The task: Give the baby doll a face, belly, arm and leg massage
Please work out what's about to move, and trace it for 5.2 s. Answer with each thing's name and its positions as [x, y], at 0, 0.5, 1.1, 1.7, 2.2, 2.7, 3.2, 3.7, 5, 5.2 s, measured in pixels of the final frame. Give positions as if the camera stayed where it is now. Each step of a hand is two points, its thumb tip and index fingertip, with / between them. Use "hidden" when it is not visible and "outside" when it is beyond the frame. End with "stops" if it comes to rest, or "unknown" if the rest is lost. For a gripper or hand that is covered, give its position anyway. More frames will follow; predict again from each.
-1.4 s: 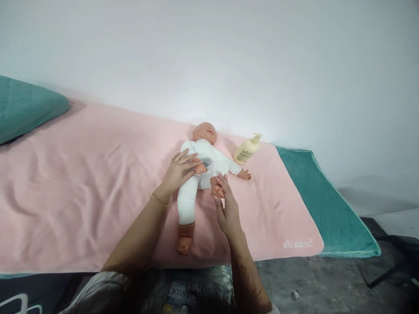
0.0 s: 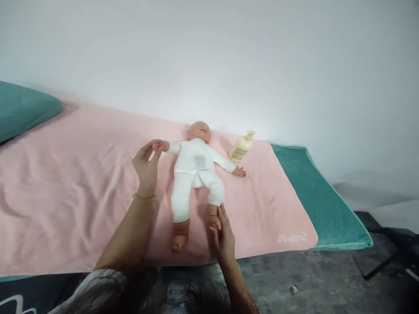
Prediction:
left hand: [161, 147]/[155, 140] [189, 164]/[192, 158] [181, 159]/[181, 151] [144, 150]/[143, 151] [155, 147]/[151, 146] [190, 168]/[194, 165] [174, 153]/[169, 144] [143, 151]/[141, 153] [189, 166]/[193, 160] [192, 169]/[199, 166]
right hand: [213, 224]/[220, 207] [214, 199]/[216, 181] [210, 200]/[209, 184] [204, 233]/[198, 219] [205, 232]/[201, 217] [211, 207]/[208, 189] [211, 224]/[207, 208] [202, 231]/[200, 218] [207, 217]/[205, 202] [209, 202]/[207, 188]

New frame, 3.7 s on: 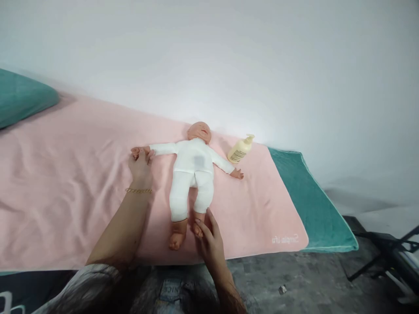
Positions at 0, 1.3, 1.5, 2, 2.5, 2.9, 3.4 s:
left hand: [142, 148]/[141, 150] [189, 166]/[193, 160] [192, 169]/[199, 166] [171, 151]/[167, 144] [147, 148]/[144, 154] [164, 150]/[156, 146] [191, 169]/[198, 166]
right hand: [199, 230]/[197, 218] [205, 217]/[203, 201] [207, 202]/[206, 188] [210, 219]/[208, 205] [202, 231]/[201, 218] [214, 221]/[213, 209] [210, 197]/[208, 186]

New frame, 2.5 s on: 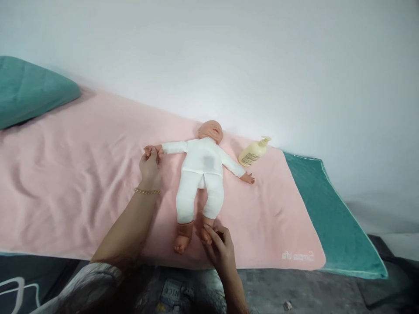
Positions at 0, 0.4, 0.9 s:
left hand: [157, 145]/[153, 151] [173, 148]/[166, 144] [200, 170]/[207, 167]
right hand: [207, 237]/[206, 223] [221, 227]/[220, 216] [217, 202]/[217, 191]

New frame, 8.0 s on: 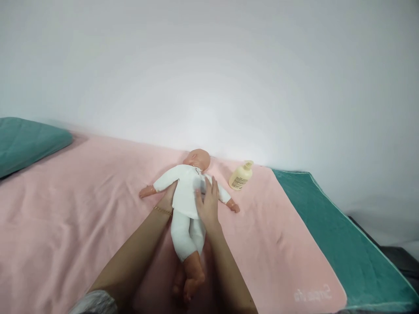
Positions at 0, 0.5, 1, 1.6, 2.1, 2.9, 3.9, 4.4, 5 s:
right hand: [198, 188]/[205, 177] [188, 232]/[207, 209] [205, 217]/[209, 204] [202, 209]/[195, 212] [202, 208]/[196, 209] [203, 198]/[196, 207] [204, 200]/[197, 201] [203, 198]/[196, 198] [205, 176]/[201, 180]

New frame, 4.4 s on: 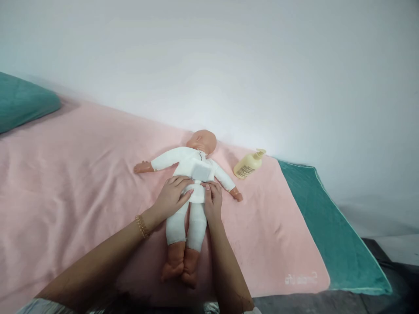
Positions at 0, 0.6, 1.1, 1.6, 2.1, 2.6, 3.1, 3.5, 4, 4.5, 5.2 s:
left hand: [192, 190]/[195, 183] [200, 164]/[202, 165] [196, 167]/[198, 168] [196, 167]/[198, 162] [197, 167]/[197, 164] [198, 168]/[197, 161] [193, 163]/[194, 154] [197, 183]/[195, 191] [193, 189]/[193, 198] [191, 182]/[194, 192] [193, 179]/[196, 186]
right hand: [208, 185]/[200, 184] [213, 162]/[207, 166] [205, 165]/[201, 170] [207, 165]/[202, 164] [205, 165]/[200, 166] [204, 165]/[199, 162] [211, 166]/[206, 161] [205, 180]/[199, 191] [200, 190]/[195, 201] [205, 184]/[200, 192] [207, 180]/[202, 189]

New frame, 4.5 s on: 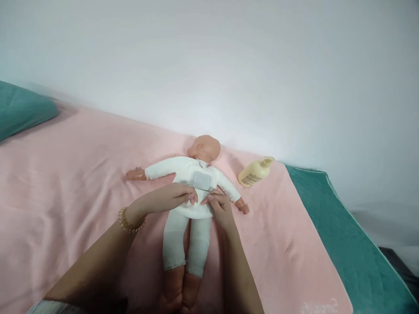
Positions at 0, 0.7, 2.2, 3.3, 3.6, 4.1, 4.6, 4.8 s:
left hand: [192, 196]/[195, 206] [194, 192]/[197, 200] [195, 179]/[198, 186] [199, 183]/[200, 171] [199, 183]/[199, 173] [199, 183]/[199, 169] stops
right hand: [208, 196]/[202, 206] [209, 192]/[204, 203] [217, 183]/[208, 184] [209, 175]/[203, 175] [207, 175]/[201, 174] [207, 175]/[203, 171] stops

